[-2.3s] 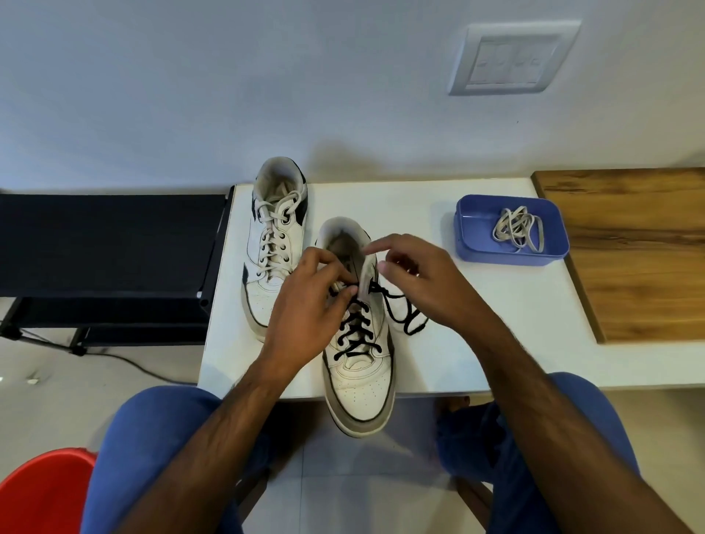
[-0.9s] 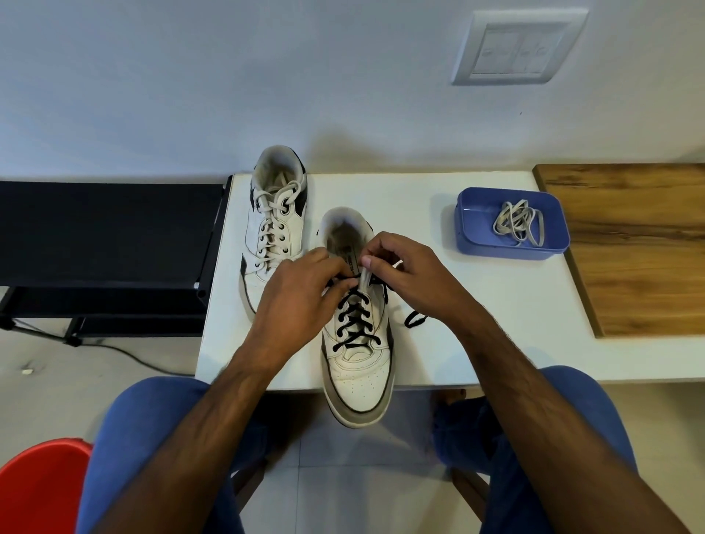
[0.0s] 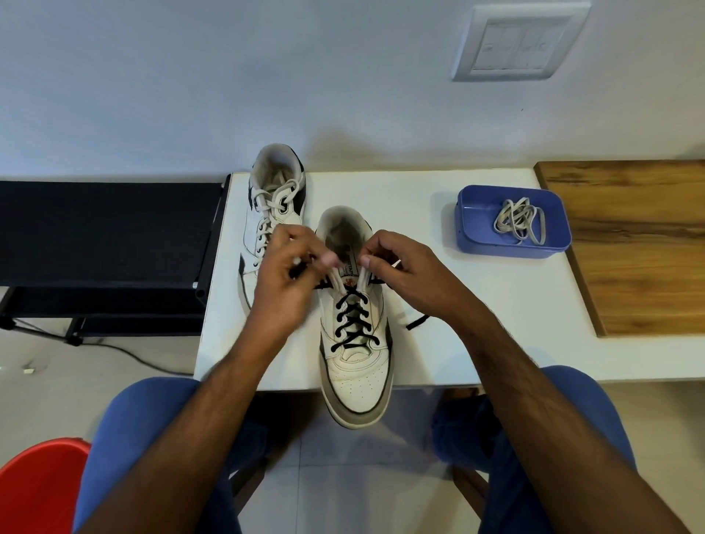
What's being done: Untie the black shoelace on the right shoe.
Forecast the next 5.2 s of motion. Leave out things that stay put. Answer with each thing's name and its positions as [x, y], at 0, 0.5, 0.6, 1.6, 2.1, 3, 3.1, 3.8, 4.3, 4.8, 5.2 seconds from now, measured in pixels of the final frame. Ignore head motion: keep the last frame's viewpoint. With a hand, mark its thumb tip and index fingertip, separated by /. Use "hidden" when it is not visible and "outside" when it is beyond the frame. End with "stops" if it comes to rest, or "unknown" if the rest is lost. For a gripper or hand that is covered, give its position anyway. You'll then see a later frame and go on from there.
black shoelace: [354, 313] [353, 315] [352, 314] [351, 314] [352, 313] [351, 313] [353, 309] [375, 317] [373, 311] [374, 315] [368, 310]
left hand: [308, 241]/[308, 246] [318, 267]/[313, 268] [319, 255]/[317, 244] [317, 266]/[332, 261] [317, 265]/[332, 261] [319, 265]/[332, 261] [319, 265]/[333, 261] [350, 284]/[346, 273] [325, 268]/[330, 271] [348, 264]/[348, 266] [354, 272]/[337, 256]
right hand: [365, 258]/[363, 263] [366, 260]/[359, 267] [358, 269]/[352, 274] [339, 287]/[338, 282] [338, 280]/[336, 262] [341, 282]/[331, 280] [350, 276]/[339, 275] [372, 263]/[357, 256] [379, 269]/[369, 266] stops

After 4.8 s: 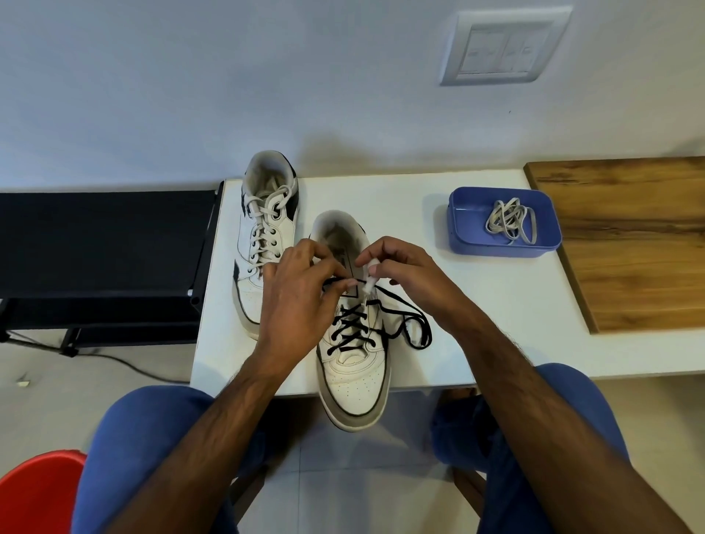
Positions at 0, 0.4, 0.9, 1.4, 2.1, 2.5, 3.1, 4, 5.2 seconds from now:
black shoelace: [368, 318] [362, 314] [361, 319] [350, 312] [347, 318] [354, 316] [356, 317] [347, 317] [347, 312]
left hand: [341, 268]/[341, 270] [347, 275]/[330, 260] [345, 276]/[346, 276] [314, 245]/[313, 246] [262, 239]/[265, 267] [327, 270]/[330, 252] [349, 299]/[340, 287] [319, 276]/[323, 267] [324, 274]/[326, 265]
right hand: [373, 271]/[361, 265] [373, 271]/[362, 266] [373, 270]/[362, 266] [374, 270]/[363, 267] [372, 266]/[359, 266] [362, 258]/[353, 256] [364, 261]/[351, 266] [344, 290]/[351, 291] [339, 286]/[332, 273]

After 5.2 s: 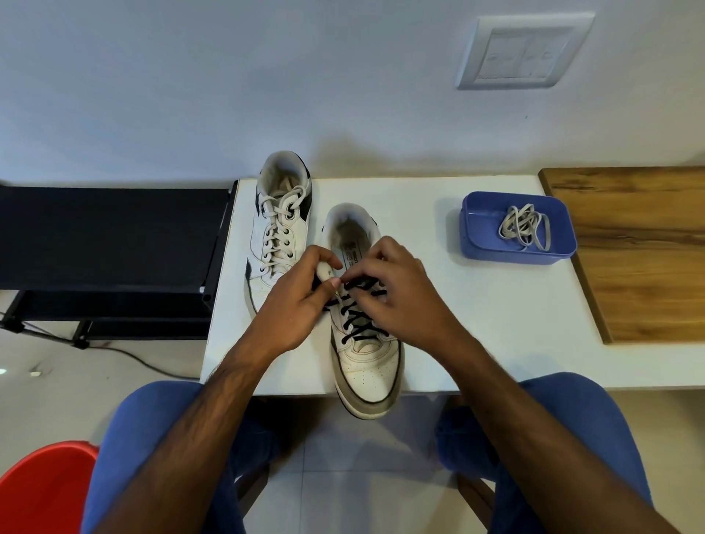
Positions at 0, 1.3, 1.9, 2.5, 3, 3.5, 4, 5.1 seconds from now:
black shoelace: [359, 314] [384, 300] [390, 312] [372, 311] [362, 302] [376, 313] [360, 298] [353, 308]
left hand: [337, 276]/[339, 267] [339, 274]/[341, 270] [362, 302]/[356, 289] [364, 291]/[353, 288] [308, 246]/[322, 257] [361, 293]/[362, 282] [319, 248]/[329, 253] [311, 253]/[310, 276]
right hand: [352, 288]/[345, 274] [404, 240]/[399, 241] [393, 258]/[400, 263] [379, 266]/[376, 257] [383, 266]/[379, 258] [381, 266]/[377, 257] [382, 268]/[378, 258] [374, 263]/[375, 255]

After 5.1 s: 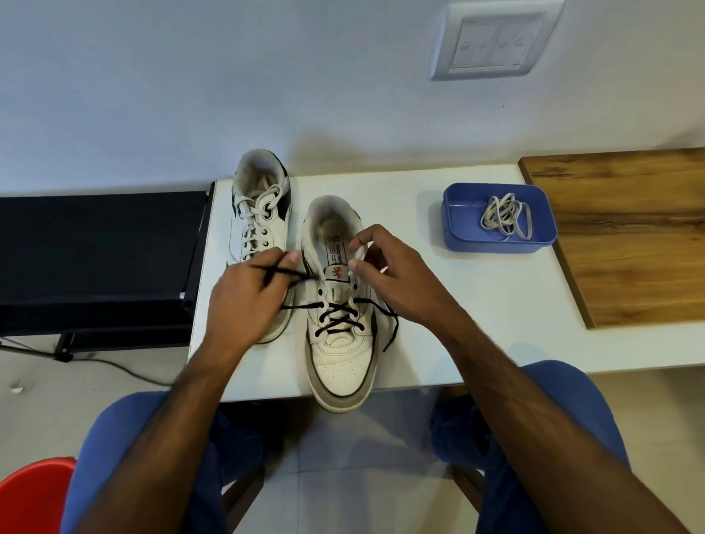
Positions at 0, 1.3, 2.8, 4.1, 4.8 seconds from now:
black shoelace: [334, 307] [334, 314] [339, 313] [358, 298] [361, 300]
left hand: [288, 253]/[289, 276] [321, 272]/[321, 249] [320, 273]/[320, 258] stops
right hand: [354, 260]/[354, 252] [332, 293]/[334, 289] [328, 294]/[325, 295] [369, 251]/[369, 262] [363, 263]/[357, 262]

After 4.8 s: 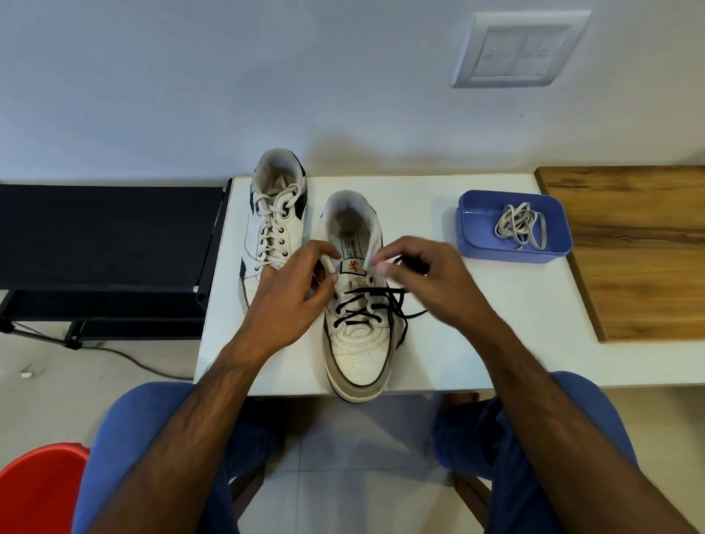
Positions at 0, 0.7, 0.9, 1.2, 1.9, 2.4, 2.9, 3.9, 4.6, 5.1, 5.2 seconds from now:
white sneaker with grey toe trim: [356, 297] [357, 297] [358, 296] [357, 296] [353, 296] [350, 294] [349, 293] [349, 293] [350, 283] stops
black shoelace: [376, 302] [386, 303] [372, 308] [366, 304] [347, 292] [367, 307] [337, 292] [336, 306] [361, 300] [348, 301] [345, 300]
left hand: [336, 273]/[338, 258] [358, 298]/[353, 285] [361, 298]/[355, 289] [345, 282]/[338, 293] [276, 237]/[282, 247] [359, 296]/[360, 289] [283, 240]/[288, 251] [302, 272]/[295, 265] [347, 300]/[340, 294] [342, 277]/[340, 255] [336, 278]/[336, 255]
right hand: [379, 265]/[373, 263] [388, 256]/[402, 268] [364, 259]/[387, 275] [383, 263]/[390, 280] [379, 265]/[384, 277] [377, 266]/[381, 277] [377, 266]/[382, 278] [362, 258]/[386, 275] [369, 249]/[390, 245] [343, 291]/[340, 288] [341, 290]/[339, 291]

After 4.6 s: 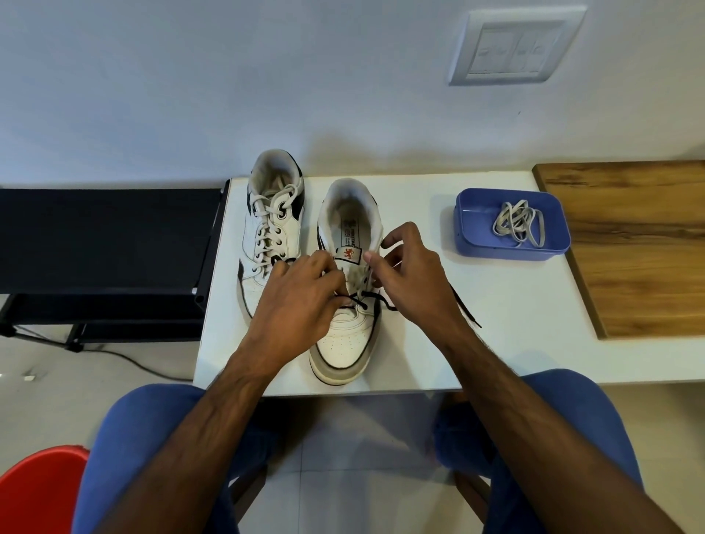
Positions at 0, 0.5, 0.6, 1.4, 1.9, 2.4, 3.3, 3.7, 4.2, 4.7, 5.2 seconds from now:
black shoelace: [359, 299] [346, 301] [343, 300] [347, 297] [366, 305] [378, 292] [385, 292] [391, 301] [378, 299] [376, 299] [359, 294]
left hand: [345, 300]/[338, 294] [339, 277]/[337, 255] [333, 278]/[333, 255] [330, 274]/[334, 250] [330, 274]/[334, 250] [329, 274]/[334, 251] [329, 274]/[333, 252] [356, 296]/[350, 287] [345, 276]/[333, 288] [354, 290]/[354, 279] [288, 243]/[291, 252]
right hand: [366, 249]/[387, 244] [340, 291]/[338, 288] [338, 290]/[337, 291] [351, 285]/[350, 288] [347, 277]/[344, 275] [396, 255]/[389, 256] [426, 232]/[427, 234] [389, 261]/[396, 284] [369, 269]/[381, 279] stops

